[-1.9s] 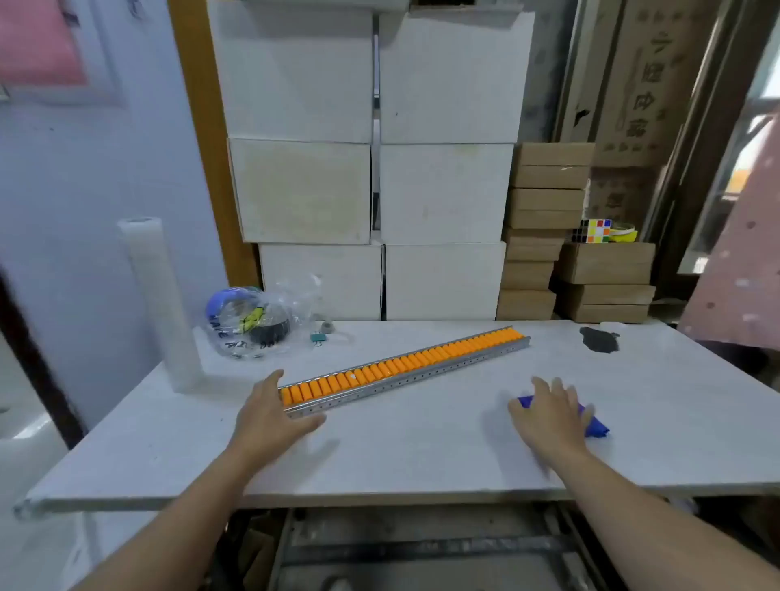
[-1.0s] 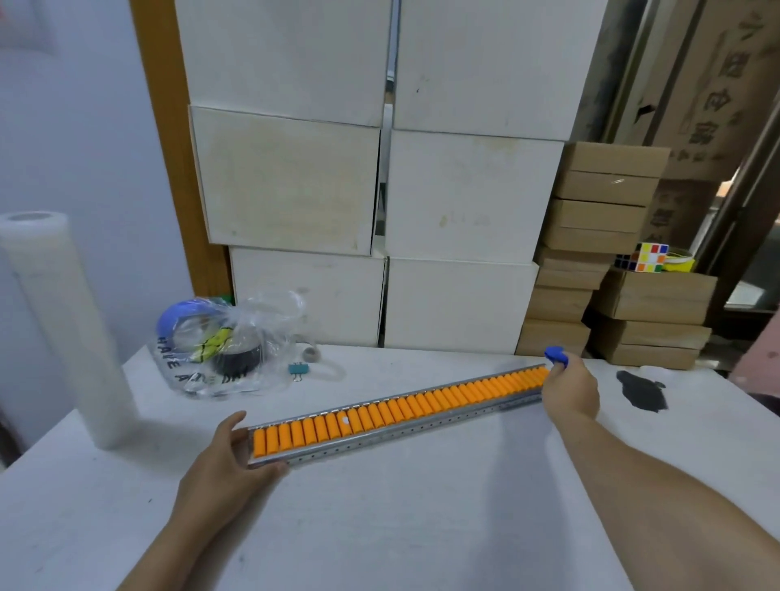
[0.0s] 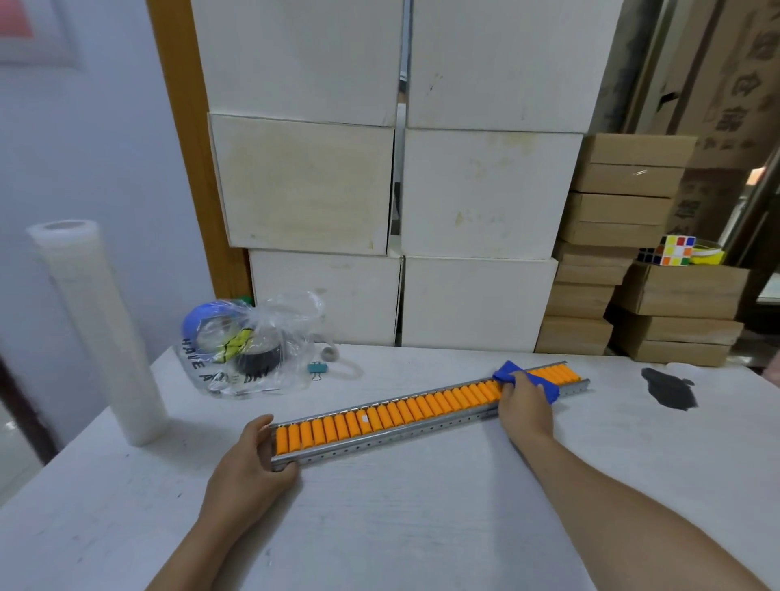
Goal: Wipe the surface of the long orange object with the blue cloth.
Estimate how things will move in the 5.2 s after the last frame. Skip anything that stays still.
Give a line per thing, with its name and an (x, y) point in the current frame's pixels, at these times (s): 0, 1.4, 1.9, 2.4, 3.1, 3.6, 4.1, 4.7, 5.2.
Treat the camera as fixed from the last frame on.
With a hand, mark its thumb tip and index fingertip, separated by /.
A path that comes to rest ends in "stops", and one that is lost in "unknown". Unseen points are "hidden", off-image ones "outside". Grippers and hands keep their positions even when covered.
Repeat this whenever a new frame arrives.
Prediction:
blue cloth: (526, 379) (285, 430) (277, 440) (306, 444) (352, 447) (367, 442) (424, 411) (587, 329) (552, 363)
left hand: (297, 467)/(274, 416) (217, 469)/(215, 436) (197, 465)/(205, 447) (281, 467)/(265, 450) (318, 486)/(321, 483) (317, 521)/(324, 515) (291, 471)/(273, 430) (307, 457)/(270, 406) (302, 463)/(269, 411)
right hand: (513, 383)/(506, 390) (274, 432)/(267, 436) (293, 420)/(277, 419) (321, 426)/(297, 424) (368, 425)/(353, 427) (384, 422)/(372, 423) (439, 399)/(430, 395) (587, 338)/(587, 330) (544, 365)/(545, 374)

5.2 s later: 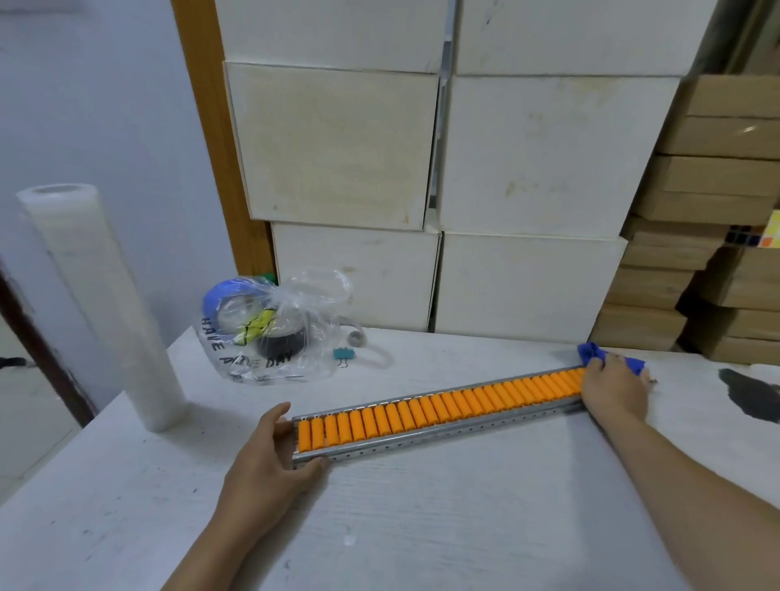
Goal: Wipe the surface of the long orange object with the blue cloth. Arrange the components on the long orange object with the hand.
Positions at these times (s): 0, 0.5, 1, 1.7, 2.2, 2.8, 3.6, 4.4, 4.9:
blue cloth: (608, 358) (482, 379) (307, 420) (482, 502) (497, 512) (497, 512) (497, 512) (497, 512) (421, 568)
left hand: (327, 462)/(291, 402) (320, 464)/(290, 407) (306, 467)/(265, 402) (317, 460)/(293, 410) (318, 459)/(286, 406) (318, 462)/(288, 409) (317, 462)/(286, 411) (314, 470)/(287, 414) (317, 462)/(287, 411)
right hand: (603, 361)/(602, 371) (475, 392)/(477, 384) (297, 439)/(294, 425) (480, 513)/(480, 471) (589, 364)/(624, 361) (554, 381)/(582, 368) (417, 424)/(442, 384) (265, 480)/(303, 416) (396, 564)/(398, 493)

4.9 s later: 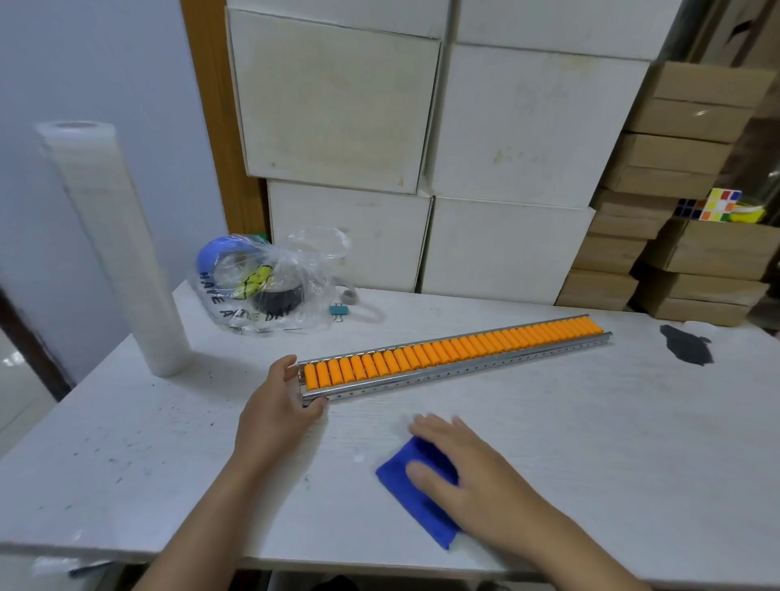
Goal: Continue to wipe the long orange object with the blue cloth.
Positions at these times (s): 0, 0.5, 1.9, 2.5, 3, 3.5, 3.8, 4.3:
blue cloth: (414, 487) (524, 376) (425, 350) (376, 365) (601, 313) (582, 316) (526, 324) (342, 357)
left hand: (325, 398)/(295, 355) (323, 398)/(299, 356) (325, 397)/(301, 356) (331, 400)/(288, 352) (326, 401)/(299, 357) (326, 396)/(289, 349) (325, 398)/(290, 350) (326, 396)/(274, 347)
right hand: (408, 464)/(404, 414) (539, 377)/(529, 392) (431, 349)/(431, 335) (395, 354)/(376, 372) (617, 323)/(604, 325) (592, 319)/(585, 331) (529, 328)/(521, 340) (342, 354)/(342, 349)

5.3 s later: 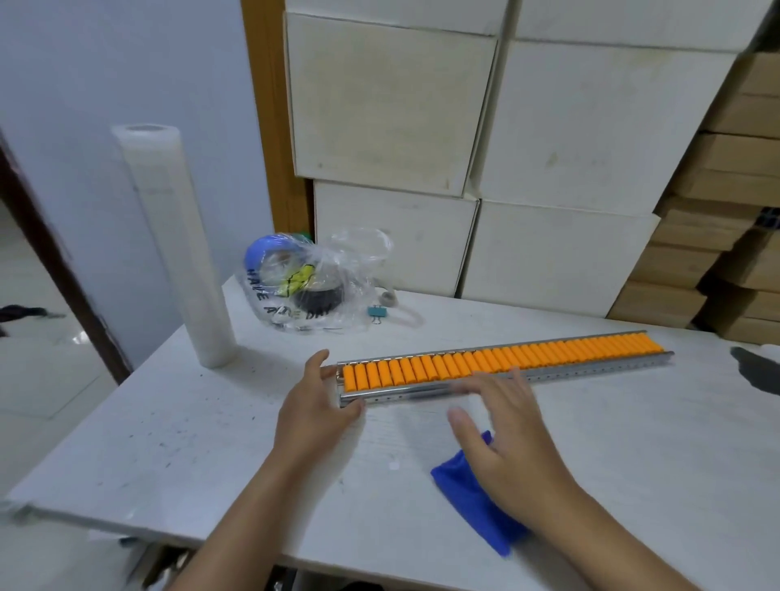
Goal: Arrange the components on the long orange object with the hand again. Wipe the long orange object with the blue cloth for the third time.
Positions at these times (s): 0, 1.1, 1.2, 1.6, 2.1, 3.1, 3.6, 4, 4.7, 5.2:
blue cloth: (478, 497) (478, 497) (478, 497) (478, 497) (478, 497) (478, 497) (492, 486) (509, 374) (422, 360) (611, 333)
right hand: (449, 409)/(439, 387) (565, 350)/(571, 331) (593, 345)/(602, 338) (528, 325)/(531, 314) (329, 410)/(336, 366) (662, 341)/(675, 345) (507, 523)/(477, 462) (517, 372)/(509, 347) (434, 374)/(418, 351) (626, 347)/(624, 332)

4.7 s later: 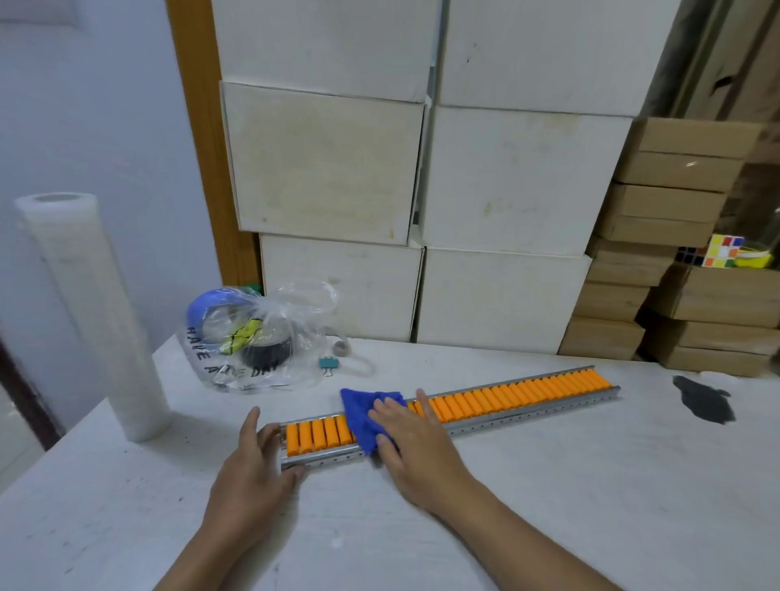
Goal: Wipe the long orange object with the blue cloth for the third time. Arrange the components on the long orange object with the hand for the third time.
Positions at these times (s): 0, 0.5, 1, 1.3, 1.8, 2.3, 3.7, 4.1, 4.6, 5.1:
blue cloth: (370, 416) (560, 371) (506, 323) (274, 438) (407, 410) (580, 367) (472, 505) stops
left hand: (303, 464)/(256, 404) (305, 469)/(273, 405) (301, 476)/(271, 408) (310, 446)/(268, 396) (306, 465)/(249, 397) (306, 473)/(273, 406) (303, 469)/(291, 418) (301, 468)/(293, 418) (303, 468)/(293, 415) (309, 473)/(291, 414)
right hand: (380, 432)/(366, 406) (573, 386)/(571, 369) (515, 344)/(503, 340) (286, 486)/(276, 471) (424, 435)/(414, 417) (595, 391)/(585, 397) (275, 465)/(277, 411) (277, 467)/(284, 429) (288, 453)/(294, 411) (337, 448)/(339, 406)

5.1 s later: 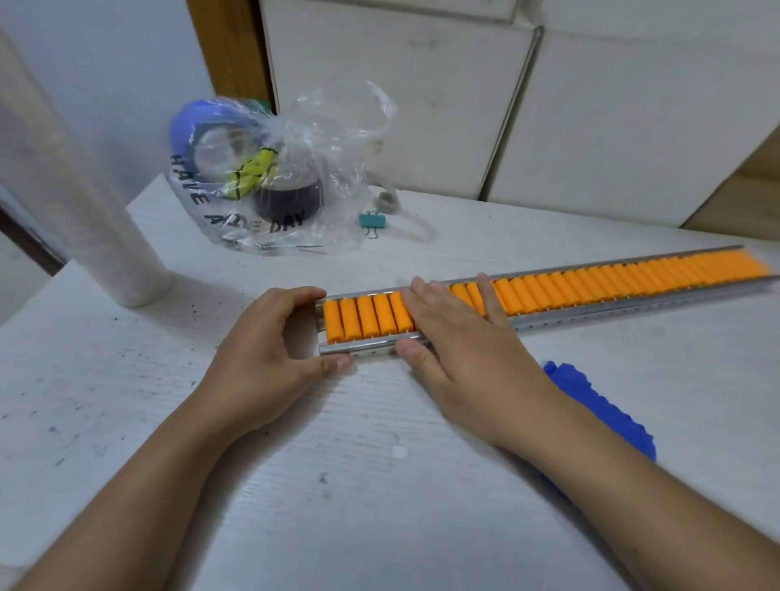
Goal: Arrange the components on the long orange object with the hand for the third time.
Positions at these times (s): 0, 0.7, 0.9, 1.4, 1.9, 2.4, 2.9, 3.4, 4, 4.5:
left hand: (360, 365)/(329, 286) (399, 358)/(372, 270) (418, 350)/(399, 260) (420, 347)/(398, 280) (386, 352)/(370, 280) (450, 340)/(431, 271) (437, 342)/(423, 267) (486, 333)/(469, 266) (483, 336)/(461, 268) (482, 342)/(455, 273)
right hand: (400, 338)/(397, 279) (377, 347)/(377, 285) (431, 336)/(434, 277) (414, 343)/(417, 281) (490, 326)/(502, 265) (471, 322)/(467, 270) (510, 304)/(500, 257) (561, 307)/(551, 260) (562, 311)/(560, 262) (681, 290)/(685, 257)

